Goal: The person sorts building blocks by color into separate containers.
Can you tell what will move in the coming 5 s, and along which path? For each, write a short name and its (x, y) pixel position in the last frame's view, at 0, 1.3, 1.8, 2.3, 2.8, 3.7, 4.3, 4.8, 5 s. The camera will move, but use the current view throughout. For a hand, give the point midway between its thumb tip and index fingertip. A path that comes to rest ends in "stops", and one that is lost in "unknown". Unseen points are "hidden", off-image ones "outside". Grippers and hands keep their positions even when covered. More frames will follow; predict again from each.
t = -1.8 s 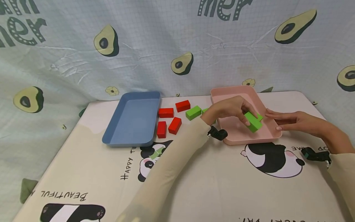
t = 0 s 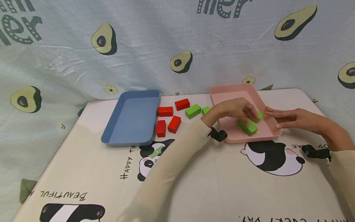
green block: (206, 112) (206, 112) (209, 116) (209, 113) (209, 108) (212, 109) (216, 110) stops
left hand: (250, 122) (205, 110) (206, 115) (205, 113) (210, 107) (213, 109) (217, 110) stops

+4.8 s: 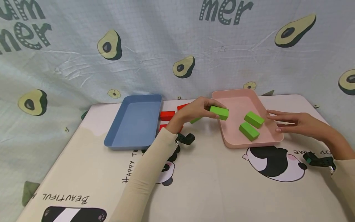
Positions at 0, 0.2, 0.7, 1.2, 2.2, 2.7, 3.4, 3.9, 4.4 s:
green block: (219, 113) (219, 113) (220, 113) (222, 114) (231, 112) (233, 112) stops
left hand: (220, 113) (220, 114) (221, 115) (223, 115) (232, 113) (233, 112) stops

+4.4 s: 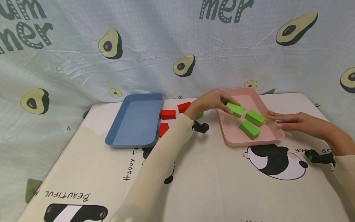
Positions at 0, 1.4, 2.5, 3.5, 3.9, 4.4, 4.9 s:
left hand: (234, 109) (234, 110) (235, 110) (235, 109) (234, 111) (231, 100) (207, 103)

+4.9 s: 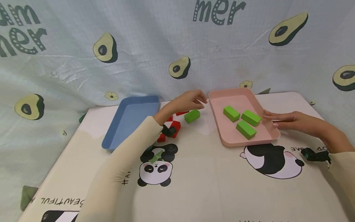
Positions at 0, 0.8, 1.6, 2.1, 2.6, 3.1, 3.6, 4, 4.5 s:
green block: (192, 116) (192, 116) (191, 116) (192, 116) (195, 119) (196, 123) (202, 117) (207, 116) (212, 116)
left hand: (203, 104) (186, 113) (188, 115) (189, 116) (192, 119) (194, 122) (201, 116) (206, 116) (211, 115)

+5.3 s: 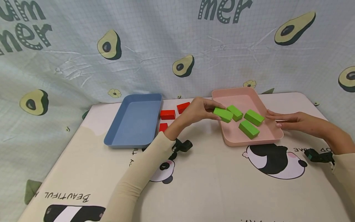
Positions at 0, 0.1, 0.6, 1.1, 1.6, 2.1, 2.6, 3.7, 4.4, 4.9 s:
green block: (223, 115) (224, 115) (225, 115) (224, 116) (223, 118) (225, 115) (230, 114) (238, 116) (238, 117) (239, 114)
left hand: (220, 114) (221, 114) (222, 114) (221, 115) (221, 117) (223, 115) (228, 113) (236, 116) (235, 116) (235, 113)

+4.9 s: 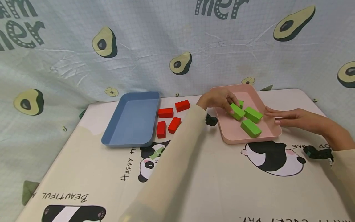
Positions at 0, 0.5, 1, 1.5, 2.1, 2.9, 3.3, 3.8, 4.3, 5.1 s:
left hand: (233, 111) (235, 110) (235, 110) (234, 111) (235, 111) (234, 112) (232, 110) (206, 105) (190, 118) (170, 135)

